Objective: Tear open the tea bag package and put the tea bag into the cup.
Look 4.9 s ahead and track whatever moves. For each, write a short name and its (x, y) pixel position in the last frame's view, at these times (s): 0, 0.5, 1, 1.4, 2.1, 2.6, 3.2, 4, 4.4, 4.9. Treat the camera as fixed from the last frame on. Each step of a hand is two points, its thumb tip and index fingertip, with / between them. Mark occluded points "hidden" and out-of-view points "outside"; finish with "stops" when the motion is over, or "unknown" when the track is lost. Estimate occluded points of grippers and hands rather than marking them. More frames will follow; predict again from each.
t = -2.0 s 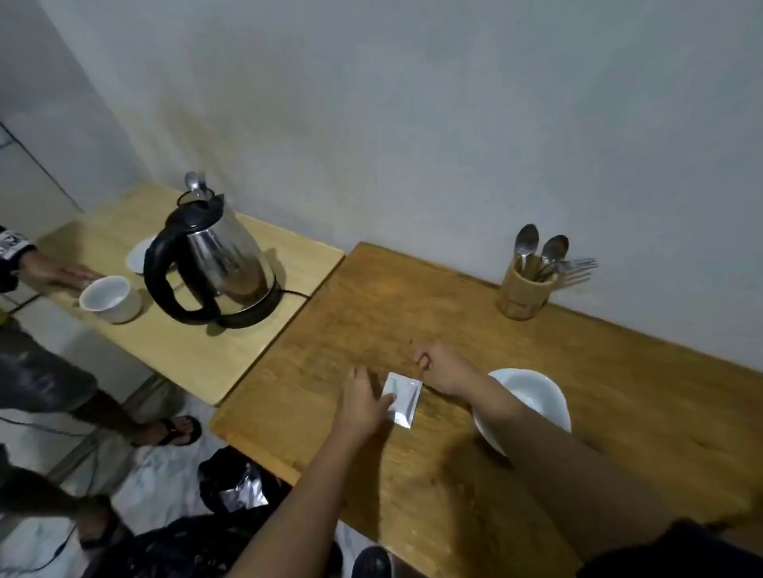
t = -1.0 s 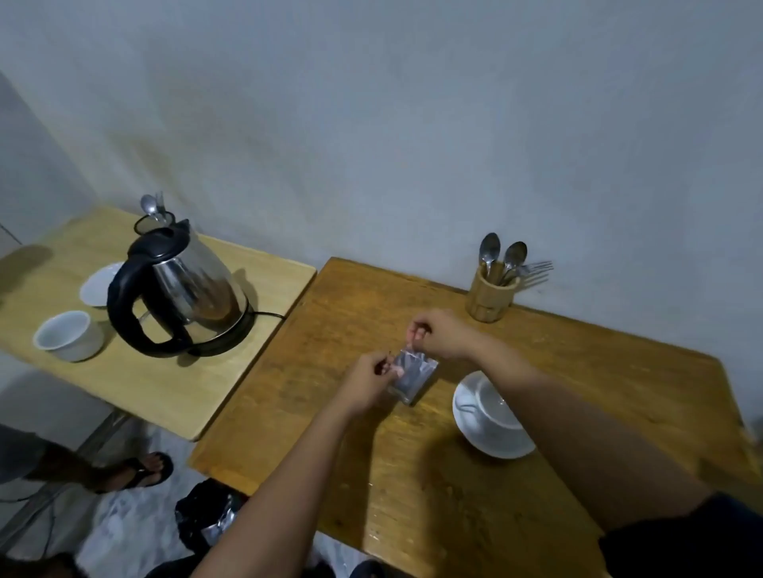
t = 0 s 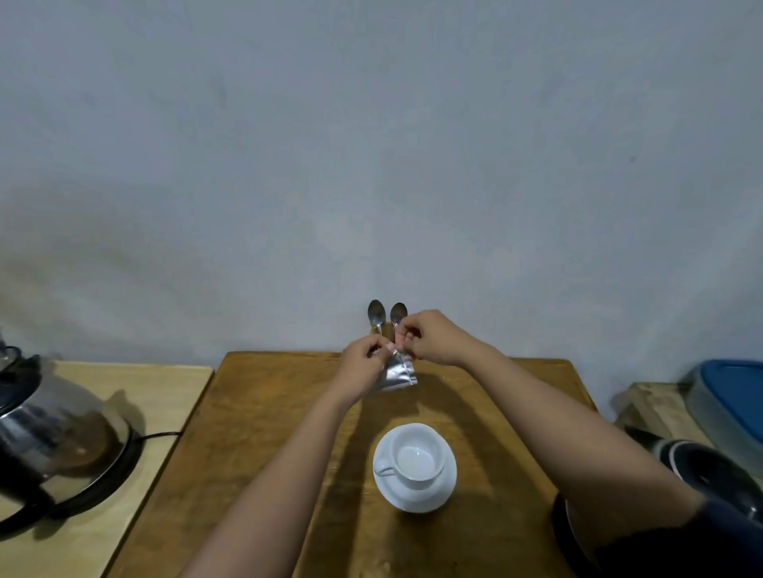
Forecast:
silver foil tea packet: (397, 372) (383, 368) (324, 364) (274, 371) (263, 430) (391, 382) (452, 423) (427, 431) (422, 441) (420, 447)
narrow silver foil strip: hidden hidden hidden (337, 428) (300, 538) hidden hidden hidden hidden hidden
left hand: (392, 344)/(399, 353) (379, 340)/(385, 348) (315, 340)/(327, 350) (260, 347)/(268, 354) (254, 412)/(257, 409) (380, 365)/(382, 360) (436, 419)/(441, 391) (413, 432)/(416, 434) (405, 437)/(412, 444) (410, 432)/(415, 433)
right hand: (410, 343)/(397, 351) (387, 339)/(379, 344) (352, 371)/(344, 373) (341, 404)/(332, 411) (310, 496)/(299, 505) (396, 400)/(401, 400) (464, 420)/(464, 415) (427, 427)/(428, 420) (434, 431)/(426, 437) (433, 434)/(429, 443)

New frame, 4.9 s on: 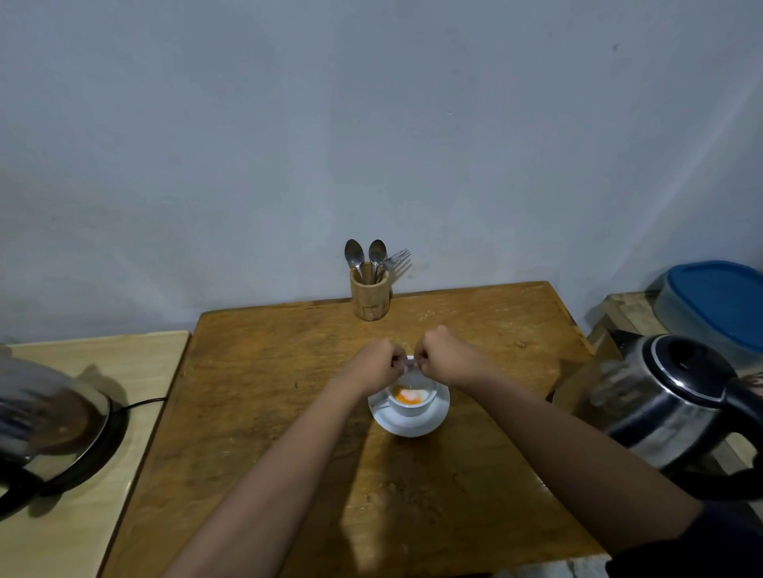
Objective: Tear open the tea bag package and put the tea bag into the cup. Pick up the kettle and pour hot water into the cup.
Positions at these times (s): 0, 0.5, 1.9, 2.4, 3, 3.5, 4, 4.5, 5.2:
silver foil tea packet: (412, 377) (413, 378) (304, 474) (311, 482) (319, 480) (297, 475) stops
steel electric kettle with black handle: (650, 403) (650, 403) (650, 403) (650, 403) (650, 403) (650, 403) (640, 416) (635, 406) (524, 383)
left hand: (401, 364)/(406, 365) (404, 366)/(407, 365) (294, 463)/(283, 474) (298, 482)/(303, 459) (312, 481)/(307, 466) (365, 394)/(366, 395) (385, 393)/(389, 392) stops
right hand: (424, 363)/(421, 372) (424, 364)/(421, 369) (312, 463)/(311, 453) (319, 478)/(313, 461) (414, 460)/(400, 431) outside outside/(750, 454) outside/(750, 445) (604, 310)/(602, 348)

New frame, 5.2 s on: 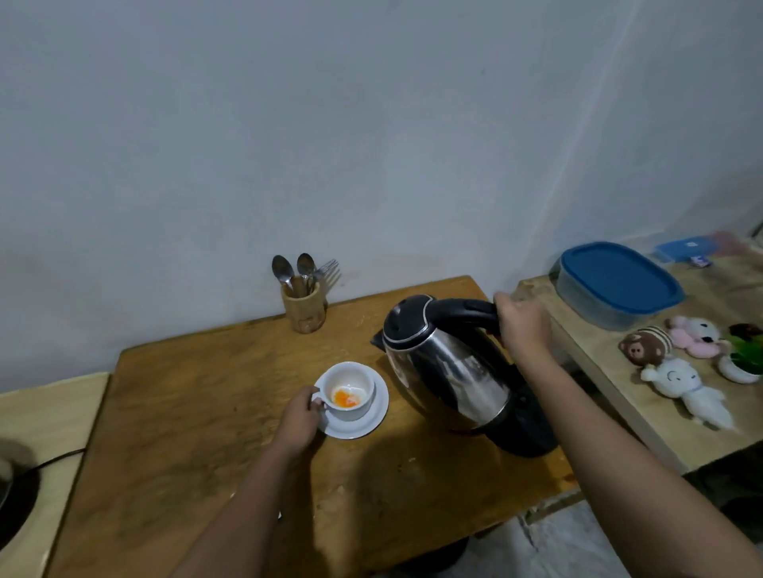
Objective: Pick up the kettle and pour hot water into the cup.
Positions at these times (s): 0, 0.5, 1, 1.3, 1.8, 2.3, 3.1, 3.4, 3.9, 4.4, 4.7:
steel electric kettle with black handle: (444, 367) (423, 366) (421, 360) (421, 357) (424, 358) (430, 362) (426, 359) stops
right hand: (499, 293)/(500, 325) (423, 280)/(442, 299) (406, 280)/(428, 297) (407, 279)/(429, 296) (411, 280)/(433, 296) (417, 284)/(438, 302) (412, 282)/(432, 302) (408, 283)/(428, 303) stops

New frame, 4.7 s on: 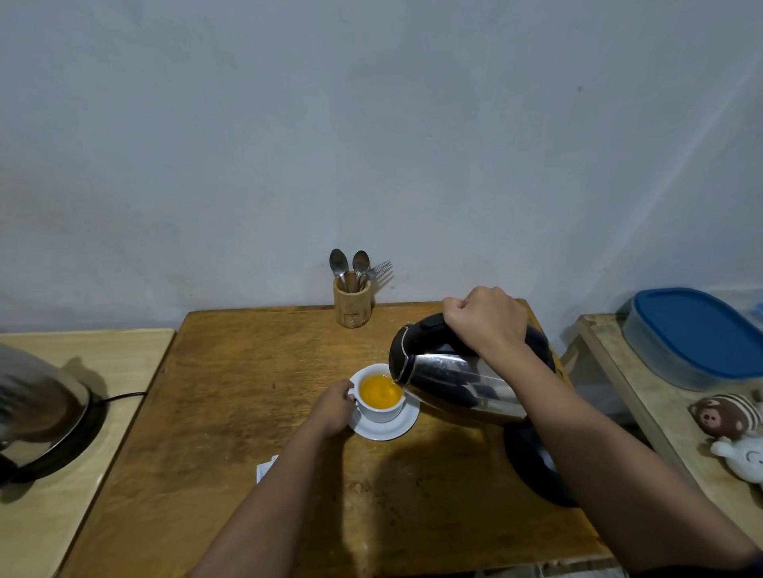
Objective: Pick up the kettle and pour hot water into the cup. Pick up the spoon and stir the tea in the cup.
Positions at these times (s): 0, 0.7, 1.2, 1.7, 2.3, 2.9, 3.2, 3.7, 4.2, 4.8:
steel electric kettle with black handle: (461, 375) (461, 374) (461, 377) (464, 386) (539, 386) (586, 415) (588, 422) (591, 428) (600, 414) (600, 414)
right hand: (458, 297)/(474, 323) (457, 298)/(474, 324) (457, 299)/(474, 325) (499, 305)/(504, 333) (643, 372)/(623, 389) (721, 440)/(711, 448) (734, 455)/(720, 464) (739, 472)/(704, 467) (713, 383)/(694, 387) (436, 283)/(425, 288)

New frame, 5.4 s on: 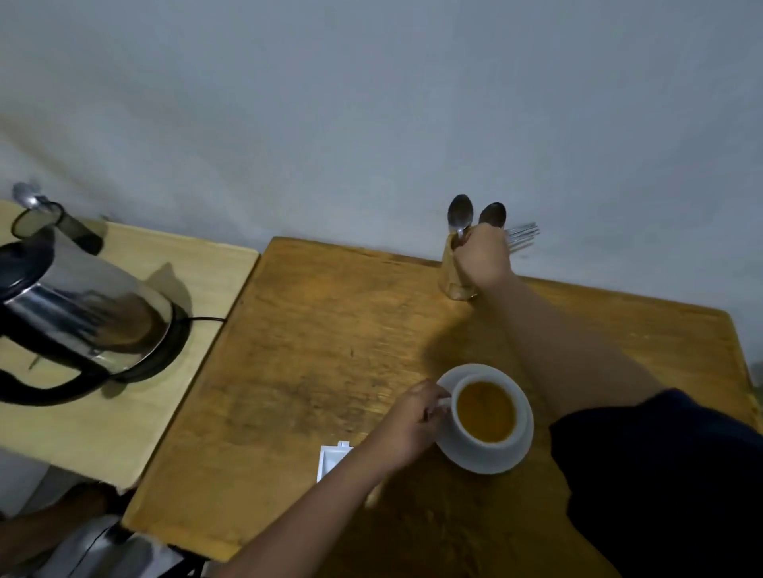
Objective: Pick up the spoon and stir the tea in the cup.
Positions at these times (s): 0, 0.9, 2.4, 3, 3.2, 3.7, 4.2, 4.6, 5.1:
metal spoon: (460, 224) (501, 225) (497, 407) (503, 395) (500, 394) (495, 412) (498, 402) (498, 416) (502, 397)
right hand: (462, 241)/(464, 251) (525, 250)/(519, 253) (493, 412)/(493, 415) (512, 382)/(502, 396) (517, 377)/(506, 397) (493, 404)/(498, 414) (495, 393)/(485, 389) (495, 408)/(503, 418) (499, 390)/(491, 385)

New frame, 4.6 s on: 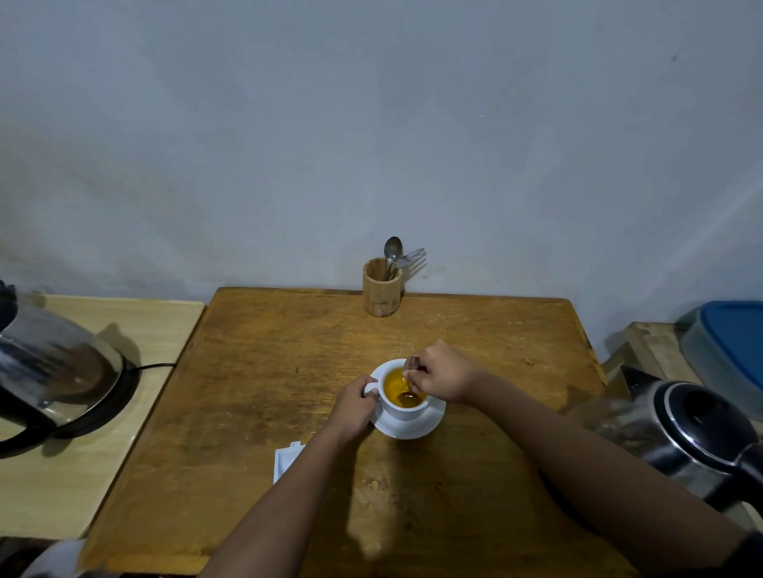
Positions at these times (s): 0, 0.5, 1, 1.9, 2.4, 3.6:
metal spoon: (410, 381) (412, 368) (404, 377) (407, 383) (410, 366) (466, 385)
right hand: (404, 371)/(413, 381) (406, 358)/(402, 360) (403, 366)/(402, 372) (398, 370)/(404, 381) (404, 357)/(403, 363) (479, 398)/(475, 392)

